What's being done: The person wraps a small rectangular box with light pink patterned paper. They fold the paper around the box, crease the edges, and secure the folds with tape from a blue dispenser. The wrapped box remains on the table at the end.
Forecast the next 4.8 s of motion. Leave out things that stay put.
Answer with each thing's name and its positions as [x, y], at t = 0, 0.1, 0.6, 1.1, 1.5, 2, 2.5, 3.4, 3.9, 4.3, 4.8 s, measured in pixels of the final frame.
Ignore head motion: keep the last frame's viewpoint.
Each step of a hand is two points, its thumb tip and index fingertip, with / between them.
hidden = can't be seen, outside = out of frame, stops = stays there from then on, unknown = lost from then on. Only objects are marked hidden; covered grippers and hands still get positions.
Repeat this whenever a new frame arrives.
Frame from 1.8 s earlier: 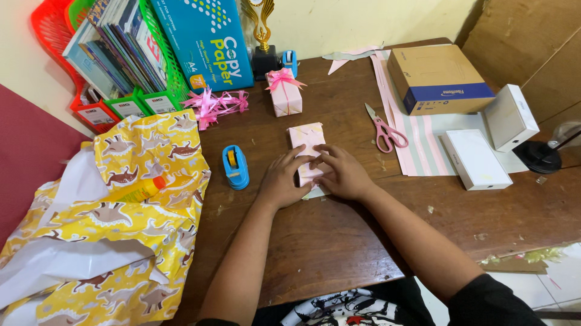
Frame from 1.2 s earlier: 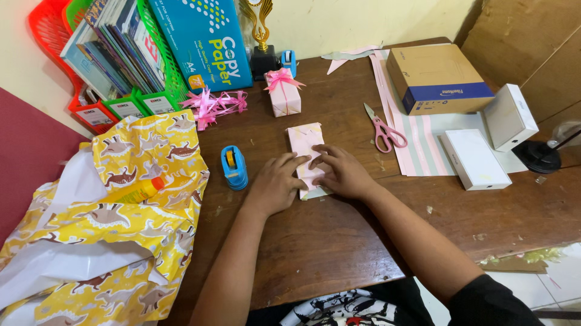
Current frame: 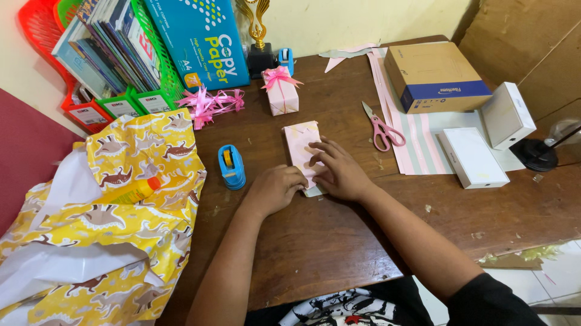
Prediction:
left hand: [300, 187]/[304, 187] [301, 186]/[305, 186] [303, 187]/[308, 185] [303, 184]/[304, 180] [302, 183]/[304, 175] [308, 181]/[307, 167] [310, 180]/[310, 168] [310, 178]/[307, 166] [309, 180]/[305, 164] [308, 184]/[304, 158] [307, 183]/[299, 161]
right hand: [316, 180]/[311, 157] [316, 178]/[309, 164] [321, 185]/[312, 180] [315, 199]/[315, 186] [313, 192]/[318, 187] [311, 193]/[314, 187] [315, 187]/[314, 183] [318, 180]/[314, 166] [316, 180]/[313, 168] [316, 181]/[314, 168] [315, 181]/[308, 166]

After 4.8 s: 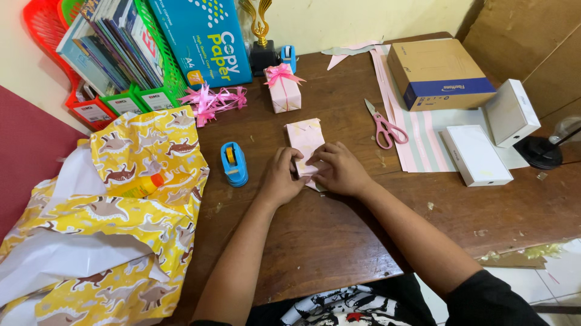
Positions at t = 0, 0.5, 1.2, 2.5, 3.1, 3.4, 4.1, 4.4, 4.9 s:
left hand: [309, 180]/[300, 159] [306, 178]/[300, 163] [298, 176]/[301, 166] [309, 177]/[298, 165] [307, 177]/[298, 164] [308, 178]/[297, 163] [308, 178]/[297, 164] [309, 176]/[297, 165] [302, 175]/[297, 163]
right hand: [316, 179]/[310, 163] [313, 178]/[311, 165] [315, 178]/[311, 165] [316, 178]/[311, 163] [315, 178]/[310, 164] [313, 178]/[310, 164] [315, 178]/[308, 165] [317, 176]/[311, 163] [331, 175]/[312, 161]

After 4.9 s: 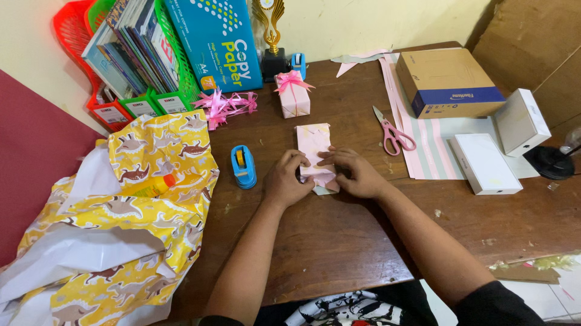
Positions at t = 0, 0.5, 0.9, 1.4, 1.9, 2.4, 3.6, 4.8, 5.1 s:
left hand: [311, 178]/[306, 166] [309, 178]/[307, 174] [312, 179]/[310, 178] [313, 188]/[310, 184] [313, 189]/[310, 186] [321, 196]/[315, 181] [328, 185]/[322, 182] [314, 179]/[314, 177] [322, 181]/[312, 181]
right hand: [339, 179]/[321, 164] [339, 179]/[329, 176] [337, 182]/[329, 179] [336, 184]/[326, 180] [334, 190]/[325, 184] [334, 188]/[325, 182] [336, 181]/[328, 173] [329, 178]/[326, 166] [329, 180]/[328, 167]

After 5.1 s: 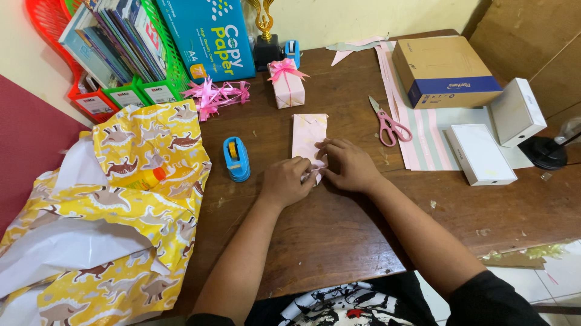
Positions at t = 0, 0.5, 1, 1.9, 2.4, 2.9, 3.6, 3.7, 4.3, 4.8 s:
left hand: [317, 173]/[307, 173] [316, 174]/[312, 173] [317, 169]/[309, 170] [313, 176]/[307, 175] [328, 186]/[315, 176] [323, 177]/[314, 177] [327, 183]/[315, 174] [329, 184]/[314, 175] [319, 174]/[316, 170] [317, 175]/[311, 175]
right hand: [324, 172]/[323, 159] [326, 173]/[328, 164] [325, 185]/[326, 170] [331, 181]/[326, 175] [328, 178]/[324, 171] [326, 174]/[324, 167] [329, 175]/[325, 170] [330, 175]/[327, 171] [325, 172]/[318, 153] [323, 172]/[317, 154]

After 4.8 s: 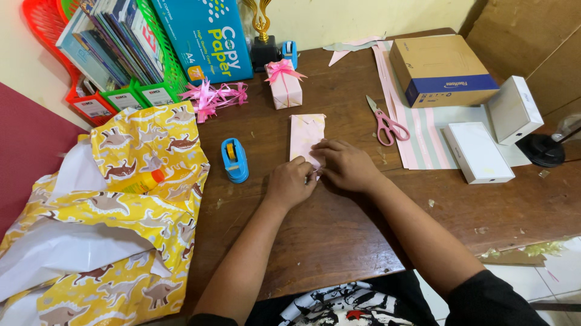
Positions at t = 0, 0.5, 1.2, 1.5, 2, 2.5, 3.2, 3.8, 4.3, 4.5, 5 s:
left hand: [315, 175]/[309, 175] [301, 176]/[300, 169] [306, 186]/[314, 171] [306, 185]/[312, 175] [305, 187]/[313, 174] [305, 176]/[302, 172] [305, 177]/[293, 153] [307, 172]/[296, 156] [311, 169]/[297, 158] stops
right hand: [321, 173]/[315, 155] [319, 171]/[315, 153] [319, 169]/[315, 156] [320, 170]/[317, 157] [318, 169]/[317, 158] [318, 170]/[320, 159] [318, 175]/[314, 175] [323, 179]/[319, 174] [324, 177]/[325, 165] [323, 175]/[323, 149] [323, 169]/[323, 153]

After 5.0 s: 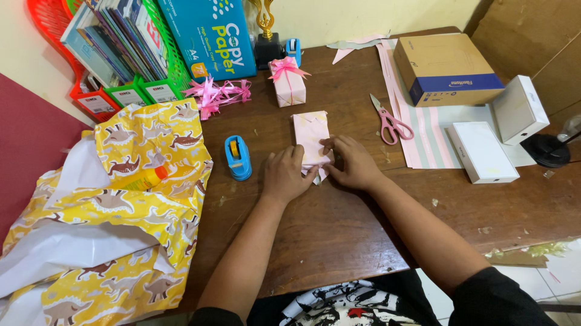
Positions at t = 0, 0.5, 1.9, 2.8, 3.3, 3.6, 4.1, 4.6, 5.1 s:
left hand: [318, 168]/[301, 156] [309, 168]/[301, 158] [315, 167]/[310, 166] [314, 167]/[309, 167] [314, 166]/[309, 166] [316, 166]/[309, 166] [312, 179]/[310, 173] [315, 174]/[311, 170] [315, 170]/[311, 167]
right hand: [326, 168]/[326, 151] [324, 168]/[327, 155] [322, 169]/[331, 168] [323, 181]/[327, 173] [323, 181]/[327, 176] [322, 179]/[326, 174] [322, 175]/[326, 170] [327, 180]/[327, 166] [329, 175]/[328, 149]

